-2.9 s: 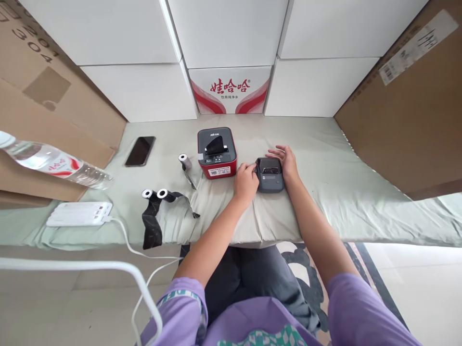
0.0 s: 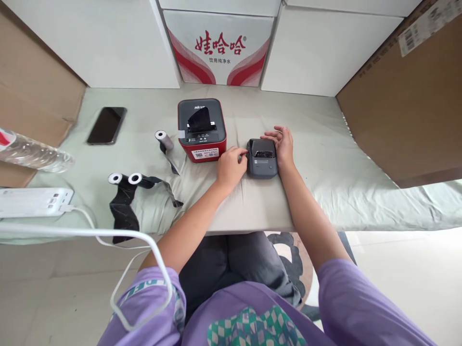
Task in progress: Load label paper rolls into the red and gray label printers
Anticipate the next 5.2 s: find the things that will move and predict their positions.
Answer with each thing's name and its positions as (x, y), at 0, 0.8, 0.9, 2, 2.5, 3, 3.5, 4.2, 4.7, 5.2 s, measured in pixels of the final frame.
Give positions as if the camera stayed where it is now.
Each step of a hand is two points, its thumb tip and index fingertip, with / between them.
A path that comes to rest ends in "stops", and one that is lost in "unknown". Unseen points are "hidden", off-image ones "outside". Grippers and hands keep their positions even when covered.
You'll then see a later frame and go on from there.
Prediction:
white paper roll with gray tail: (164, 139) (164, 139) (164, 139) (164, 139) (164, 139) (164, 139) (164, 139) (191, 139) (220, 138) (247, 141)
thin black roll with hollow core: hidden hidden hidden hidden (259, 146) (266, 141) (182, 162) (186, 169) stops
left hand: (243, 156)/(249, 153) (240, 159)/(248, 156) (239, 159)/(247, 153) (247, 151)/(251, 131) (246, 150)/(250, 131) (245, 150)/(250, 131) (247, 150)/(252, 129) (247, 149)/(250, 131) (249, 143)/(253, 129) (247, 149)/(251, 133)
right hand: (288, 120)/(276, 129) (288, 121)/(275, 129) (287, 121)/(275, 129) (282, 121)/(279, 137) (264, 146)/(260, 146) (268, 148)/(267, 141) (183, 167)/(177, 164) (163, 139)/(158, 141) (221, 140)/(223, 126) unknown

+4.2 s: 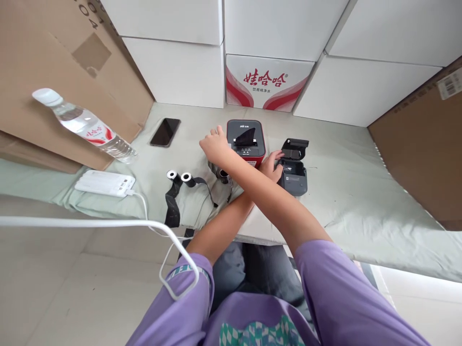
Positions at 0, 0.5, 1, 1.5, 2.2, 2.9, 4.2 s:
white paper roll with gray tail: (237, 151) (268, 154) (285, 159) (296, 162) (295, 162) (298, 158) (294, 163)
left hand: (278, 166)/(283, 151) (280, 160)/(286, 149) (278, 166)/(283, 152) (279, 166)/(284, 152) (279, 166)/(284, 153) (289, 162)/(290, 152) (286, 160)/(285, 150)
right hand: (210, 148)/(204, 149) (274, 156)/(272, 146) unknown

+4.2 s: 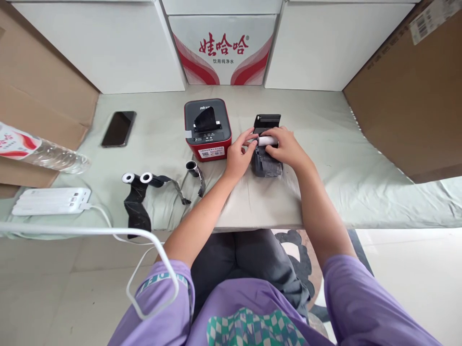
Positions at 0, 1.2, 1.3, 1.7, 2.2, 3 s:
left hand: (257, 140)/(255, 128) (255, 139)/(254, 137) (254, 138)/(253, 141) (257, 142)/(254, 142) (261, 150)/(257, 138) (255, 144)/(255, 134)
right hand: (267, 148)/(259, 139) (281, 123)/(279, 126) (279, 129)/(279, 131) (274, 146)/(271, 136) (273, 153)/(265, 141) (194, 154)/(187, 144)

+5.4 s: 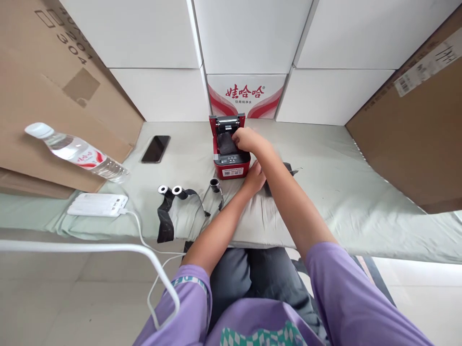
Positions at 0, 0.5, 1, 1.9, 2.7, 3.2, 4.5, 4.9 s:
black paper roll with white end: (179, 191) (179, 191) (179, 191) (179, 191) (179, 191) (174, 191) (238, 123) (228, 145)
black paper roll with white end: (227, 145) (225, 148) (205, 161) (195, 167) (198, 178) (200, 183) stops
right hand: (242, 144)/(234, 145) (236, 148)/(232, 144) (201, 164)/(200, 158) (197, 170)/(196, 168) (200, 183)/(196, 182) (206, 150)/(203, 143) (242, 135)/(236, 114) (237, 147)/(226, 139)

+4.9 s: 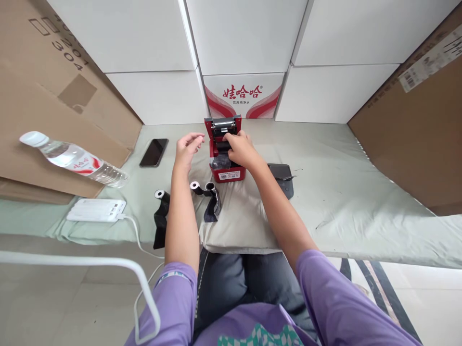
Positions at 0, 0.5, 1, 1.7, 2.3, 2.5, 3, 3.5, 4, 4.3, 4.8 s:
left hand: (203, 138)/(204, 137) (214, 145)/(210, 135) (202, 129)/(207, 126) (214, 148)/(210, 138) (214, 153)/(215, 137) (214, 154)/(215, 137) (231, 137)/(233, 122) (256, 191)/(266, 174) (255, 192)/(266, 176) (255, 190)/(267, 176) (253, 185)/(264, 175)
right hand: (234, 150)/(223, 141) (233, 149)/(226, 144) (231, 124)/(234, 125) (235, 144)/(238, 129) (236, 147)/(240, 130) (234, 146)/(241, 130) (309, 158)/(306, 152) (293, 163)/(289, 160) (292, 163)/(291, 160) (293, 163)/(291, 159) (303, 165)/(295, 159)

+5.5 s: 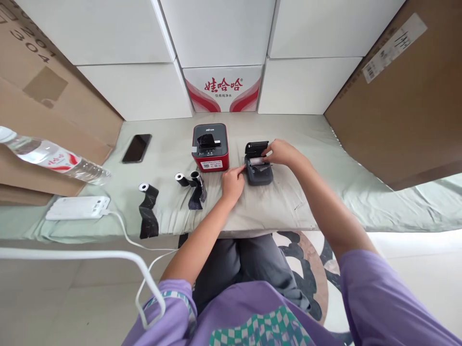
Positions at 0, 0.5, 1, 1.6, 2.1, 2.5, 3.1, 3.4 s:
white paper roll with gray tail: (257, 161) (262, 153) (165, 170) (166, 180) (167, 186) (167, 191) stops
black paper roll with white end: (146, 188) (146, 188) (146, 188) (146, 188) (139, 190) (236, 143) (262, 153) (259, 157)
right hand: (263, 161)/(261, 157) (267, 158)/(265, 153) (165, 176)/(166, 169) (155, 186)/(148, 183) (136, 188)/(139, 186) (234, 139)/(231, 141) (263, 156)/(260, 150) (260, 156)/(258, 153)

